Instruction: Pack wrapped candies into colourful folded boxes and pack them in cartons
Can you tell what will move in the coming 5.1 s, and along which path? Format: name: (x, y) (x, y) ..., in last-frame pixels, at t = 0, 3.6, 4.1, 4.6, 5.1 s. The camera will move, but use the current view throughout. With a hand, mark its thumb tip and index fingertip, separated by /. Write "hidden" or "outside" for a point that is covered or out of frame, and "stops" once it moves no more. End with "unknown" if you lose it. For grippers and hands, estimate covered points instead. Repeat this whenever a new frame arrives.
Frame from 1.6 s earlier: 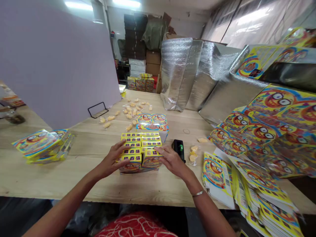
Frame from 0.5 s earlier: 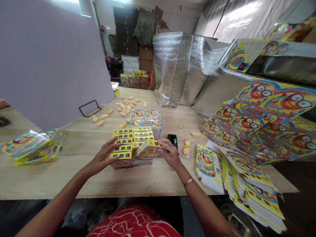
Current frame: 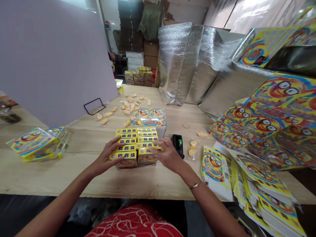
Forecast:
white carton with colourful top: (150, 120) hidden outside stops
bunch of wrapped yellow candies: (129, 106) (129, 106) (130, 104) (129, 106) (134, 111)
right hand: (155, 155)/(148, 150) (39, 138)/(37, 141) (98, 121)/(100, 113) (119, 114)/(118, 113) (125, 95)/(128, 91)

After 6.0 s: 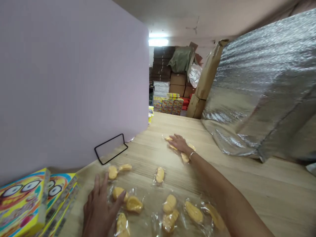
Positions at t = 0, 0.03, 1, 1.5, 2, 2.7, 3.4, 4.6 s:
bunch of wrapped yellow candies: (160, 204) (160, 205) outside outside stops
left hand: (119, 190)/(106, 175) (119, 189)/(106, 174) (120, 192)/(119, 178) unknown
right hand: (170, 142)/(170, 137) (168, 145)/(168, 139) outside unknown

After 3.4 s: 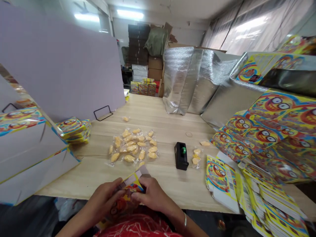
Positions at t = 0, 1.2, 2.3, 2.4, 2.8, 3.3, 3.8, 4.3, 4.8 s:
colourful folding candy box: (126, 196) (132, 195) (133, 210) (133, 208) (135, 214) (141, 173) (145, 177) (145, 174) (144, 183)
left hand: (126, 191)/(127, 190) (129, 175)/(142, 178) (129, 177)/(132, 178) (129, 173)/(131, 168) (131, 180)/(138, 179) (134, 170)/(138, 162) (139, 175)/(144, 171) (138, 172)/(142, 168) (142, 183)/(148, 179)
right hand: (134, 197)/(133, 193) (135, 163)/(150, 145) (147, 177)/(143, 177) (144, 174)/(142, 172) (149, 181)/(144, 180) (190, 165)/(188, 163) (189, 166)/(185, 168) (186, 169)/(186, 178) (155, 189)/(155, 193)

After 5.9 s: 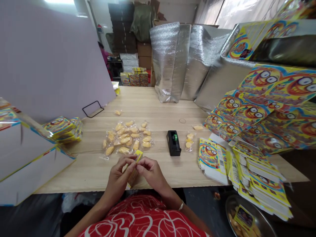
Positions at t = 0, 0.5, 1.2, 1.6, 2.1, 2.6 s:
colourful folding candy box: (133, 170) (135, 166) (134, 165) (117, 176) (114, 172) (108, 172)
wrapped yellow candy: (147, 145) (147, 145) (147, 145) (145, 143) (147, 161) (126, 171)
wrapped yellow candy: hidden hidden (146, 138) (144, 139) (147, 145) (147, 145)
left hand: (133, 164)/(136, 168) (131, 170)/(135, 163) (135, 162)/(132, 157) (113, 180)/(110, 171) (128, 185)/(132, 165) (121, 179)/(124, 172)
right hand: (136, 166)/(136, 169) (138, 166)/(138, 170) (133, 167)/(139, 175) (145, 146)/(141, 142) (150, 166)/(147, 160) (125, 179)/(124, 169)

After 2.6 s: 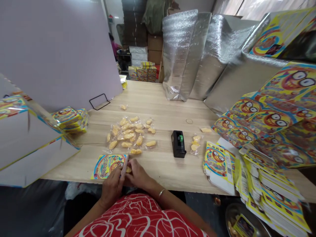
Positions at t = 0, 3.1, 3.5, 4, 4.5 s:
wrapped yellow candy: (151, 144) (139, 152) (139, 155) (134, 172) hidden
left hand: (123, 175)/(126, 168) (130, 171)/(130, 162) (128, 175)/(133, 164) stops
right hand: (127, 175)/(126, 165) (147, 151)/(145, 152) (145, 160)/(140, 158) (137, 176)/(133, 175) (131, 190)/(127, 175)

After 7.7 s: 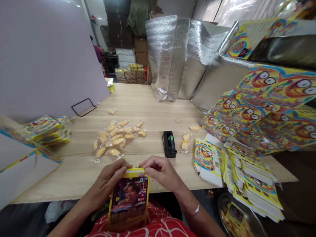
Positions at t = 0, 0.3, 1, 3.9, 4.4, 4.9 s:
colourful folding candy box: (129, 199) (142, 194) (146, 164) (58, 185) stops
colourful folding candy box: hidden hidden hidden (171, 159) (121, 178) (122, 188)
left hand: (126, 170)/(131, 173) (135, 170)/(139, 168) (136, 165)/(140, 162) (128, 179)/(129, 162) (118, 176)/(124, 168) (122, 184)/(138, 164)
right hand: (146, 172)/(143, 171) (159, 169)/(154, 167) (176, 152)/(175, 154) (175, 152)/(177, 153) (141, 154)/(138, 145) (131, 160)/(134, 165)

